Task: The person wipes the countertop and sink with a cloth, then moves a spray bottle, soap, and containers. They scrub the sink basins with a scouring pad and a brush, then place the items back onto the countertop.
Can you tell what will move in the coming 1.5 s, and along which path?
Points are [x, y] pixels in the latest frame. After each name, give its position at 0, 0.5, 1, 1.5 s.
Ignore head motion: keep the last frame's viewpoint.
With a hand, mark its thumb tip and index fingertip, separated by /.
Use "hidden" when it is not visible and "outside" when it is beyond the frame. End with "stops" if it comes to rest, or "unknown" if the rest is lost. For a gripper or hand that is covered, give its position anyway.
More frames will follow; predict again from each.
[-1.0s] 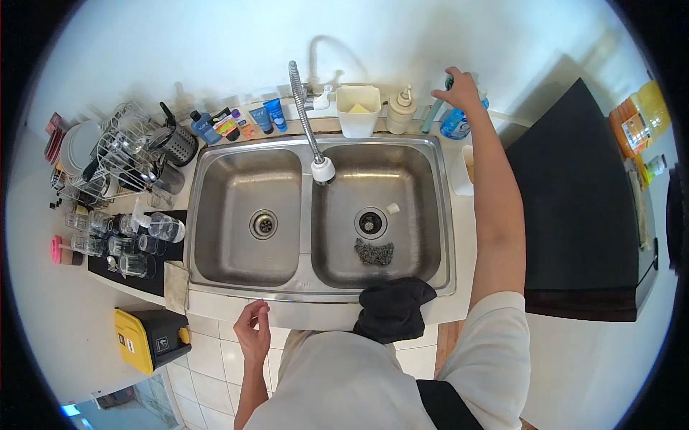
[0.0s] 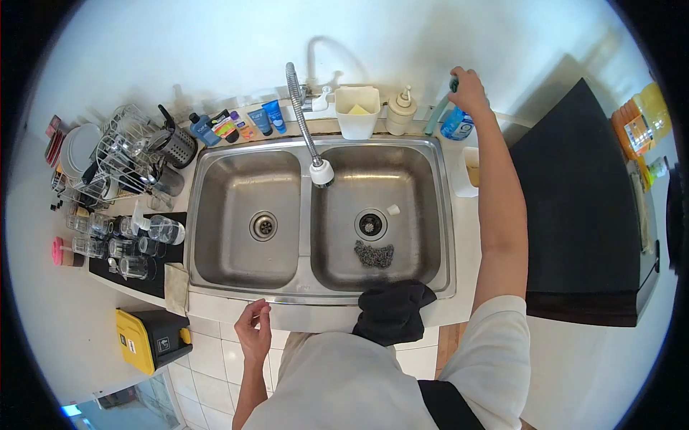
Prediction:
green scrub brush: [441, 105] [439, 95] stops
right hand: [452, 94]/[451, 70] [439, 81]/[449, 54] [432, 70]/[446, 56] [440, 67]/[454, 58]

